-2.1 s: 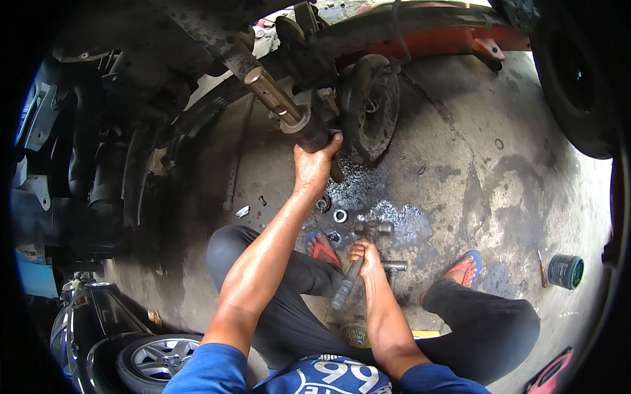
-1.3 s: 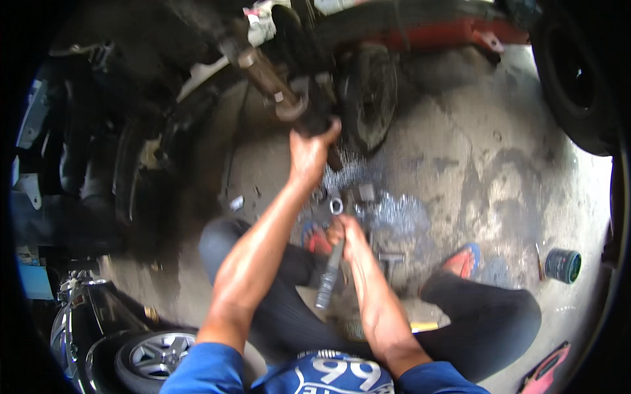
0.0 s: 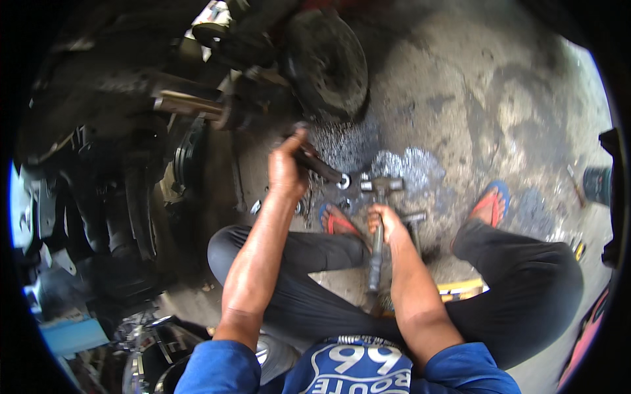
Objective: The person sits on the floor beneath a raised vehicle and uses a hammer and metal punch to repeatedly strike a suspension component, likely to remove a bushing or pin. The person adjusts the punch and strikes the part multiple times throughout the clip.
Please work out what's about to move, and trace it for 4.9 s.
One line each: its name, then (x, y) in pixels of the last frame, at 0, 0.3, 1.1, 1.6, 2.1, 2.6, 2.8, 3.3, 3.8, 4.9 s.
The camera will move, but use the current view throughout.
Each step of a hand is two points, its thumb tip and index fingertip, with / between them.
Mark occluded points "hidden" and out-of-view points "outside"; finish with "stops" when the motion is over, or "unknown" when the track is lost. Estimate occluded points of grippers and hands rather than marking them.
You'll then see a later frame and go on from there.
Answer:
metal-handled sledge hammer: (379, 229) (375, 227) (371, 225) (396, 219) (396, 199) (378, 196) (376, 195) hidden hidden hidden
cylindrical steel punch: (315, 164) (283, 160) (295, 164) (354, 174) (358, 180) (354, 188) (337, 172) (367, 178) (367, 182) (374, 189)
left hand: (302, 131)/(301, 133) (241, 144)/(240, 140) (253, 140)/(257, 131) (343, 141)/(349, 146) (345, 197)/(345, 181) (359, 210)/(355, 184) (342, 189)/(336, 169) (360, 198)/(363, 172) (360, 204)/(361, 178) (364, 207)/(370, 185)
right hand: (370, 209)/(374, 211) (364, 220)/(365, 222) (365, 206)/(364, 212) (380, 214)/(383, 217) (415, 219)/(426, 220) (376, 194)/(379, 185) (385, 193)/(389, 185) (387, 189)/(383, 167) (391, 190)/(389, 173) (394, 191)/(392, 176)

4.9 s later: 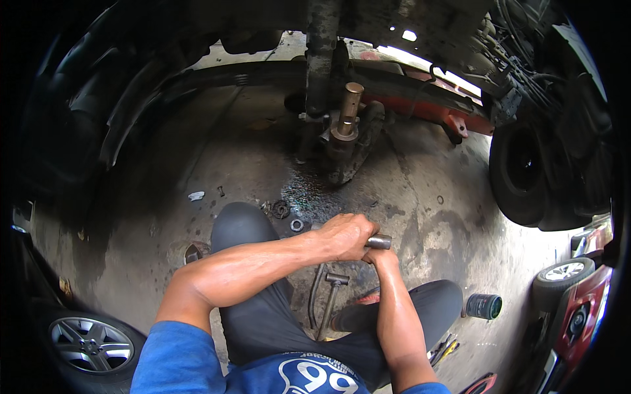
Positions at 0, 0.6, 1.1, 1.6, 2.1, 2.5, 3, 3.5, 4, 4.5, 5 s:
cylindrical steel punch: (374, 241) (377, 241) (374, 242) (372, 242) (370, 241) (371, 235) (367, 222) (346, 212) (334, 188) (340, 208) (364, 194)
left hand: (361, 249)/(370, 238) (364, 250)/(374, 236) (362, 250)/(373, 237) (360, 249)/(371, 237) (361, 246)/(368, 236) (361, 244)/(363, 232) (363, 229)/(362, 215) (351, 187)/(349, 193) (340, 174)/(330, 165) (347, 194)/(372, 188) (384, 189)/(384, 182)

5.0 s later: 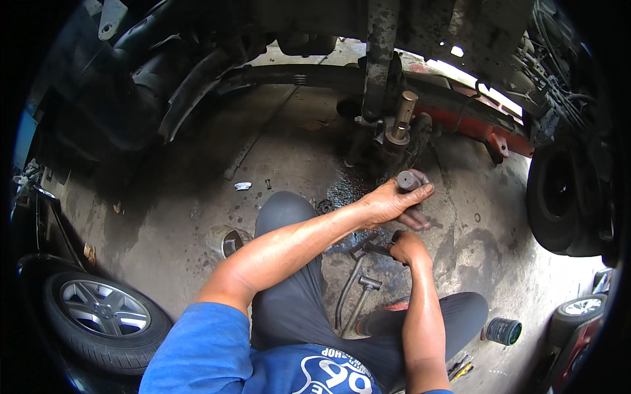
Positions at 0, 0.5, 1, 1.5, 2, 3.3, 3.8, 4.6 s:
metal-handled sledge hammer: (381, 250) (380, 250) (380, 248) (378, 249) (379, 249) (341, 251) (342, 262) (347, 261)
cylindrical steel punch: (410, 197) (375, 189) (376, 182) (384, 187) (386, 179) (369, 179) (373, 178) (376, 178)
left hand: (429, 194)/(429, 188) (390, 177)/(385, 166) (387, 164)/(384, 161) (402, 171)/(397, 171) (400, 164)/(393, 160) (381, 163)/(373, 157) (384, 160)/(378, 154) (391, 166)/(385, 158)
right hand: (388, 247)/(396, 239) (389, 248)/(397, 243) (386, 247)/(396, 241) (388, 248)/(397, 243) (386, 250)/(395, 245) (351, 229)/(350, 233) (350, 243)/(349, 243) (350, 238)/(349, 239)

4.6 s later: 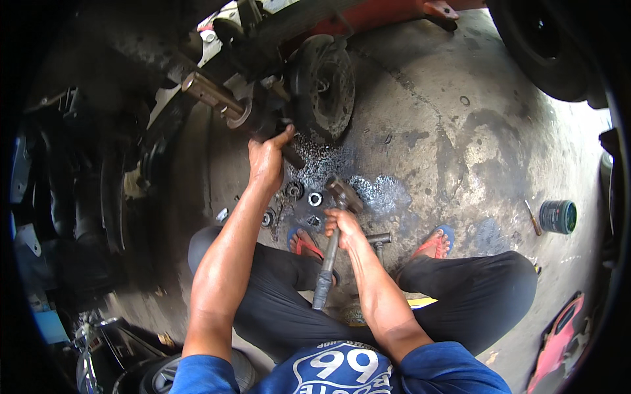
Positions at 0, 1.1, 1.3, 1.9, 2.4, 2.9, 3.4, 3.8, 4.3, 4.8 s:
metal-handled sledge hammer: (335, 234) (305, 202) (320, 229) (317, 234) (317, 233) (311, 235) (322, 233) (337, 234) (330, 230) (319, 237)
left hand: (293, 128)/(285, 123) (269, 118)/(267, 118) (270, 120)/(263, 118) (280, 121)/(274, 120) (283, 120)/(275, 117) (286, 124)/(279, 119) (291, 125)/(281, 121) (288, 124)/(278, 121) (291, 126)/(283, 128) (292, 123)/(282, 118)
right hand: (326, 211)/(324, 212) (304, 165)/(306, 176) (326, 203)/(323, 204) (314, 213)/(310, 214) (304, 214)/(305, 219) (303, 206)/(303, 211) (320, 204)/(318, 207) (336, 210)/(335, 213) (320, 207)/(321, 208) (304, 212)/(305, 215)

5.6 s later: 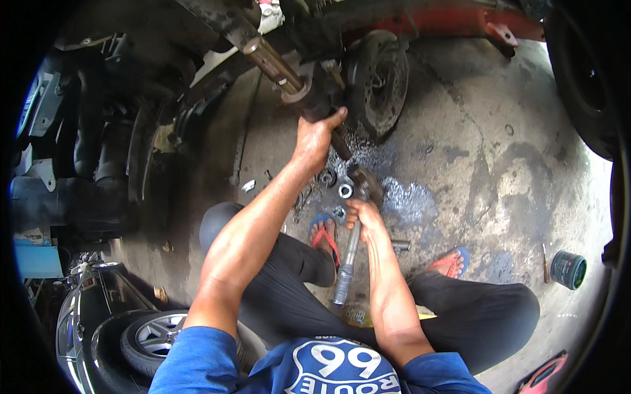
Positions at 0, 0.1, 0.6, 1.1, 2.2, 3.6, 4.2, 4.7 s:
metal-handled sledge hammer: (356, 229) (362, 237) (347, 213) (362, 232) (354, 226) (364, 228) (356, 231) (371, 236)
right hand: (350, 206)/(350, 207) (363, 211)/(363, 211) (332, 193)/(336, 193) (369, 213)/(367, 214) (345, 203)/(347, 206) (361, 208)/(362, 210) (348, 210)/(351, 214) (373, 217)/(372, 217)

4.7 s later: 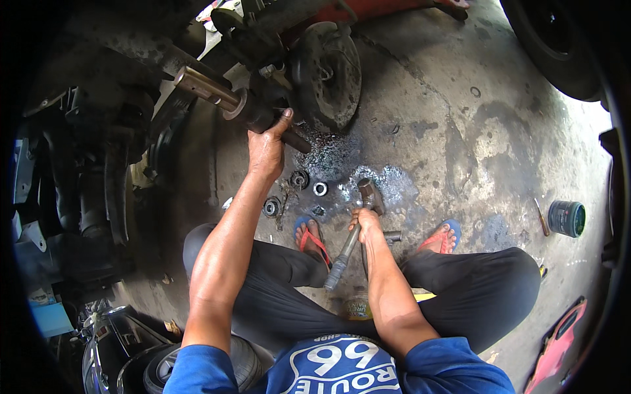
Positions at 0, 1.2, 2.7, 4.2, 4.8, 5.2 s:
metal-handled sledge hammer: (356, 229) (356, 222) (401, 240) (391, 246) (386, 242) (393, 237)
cylindrical steel punch: (293, 139) (302, 147) (314, 143) hidden hidden (346, 206)
left hand: (291, 112)/(279, 109) (308, 123)/(302, 119) (270, 114)/(278, 117) (363, 229)/(362, 223) (378, 225)/(375, 214) (336, 151)/(338, 149)
right hand: (354, 210)/(353, 210) (350, 199)/(352, 202) (396, 249)/(401, 240) (382, 239)/(388, 239) (376, 227)/(383, 229) (382, 231)/(390, 230)

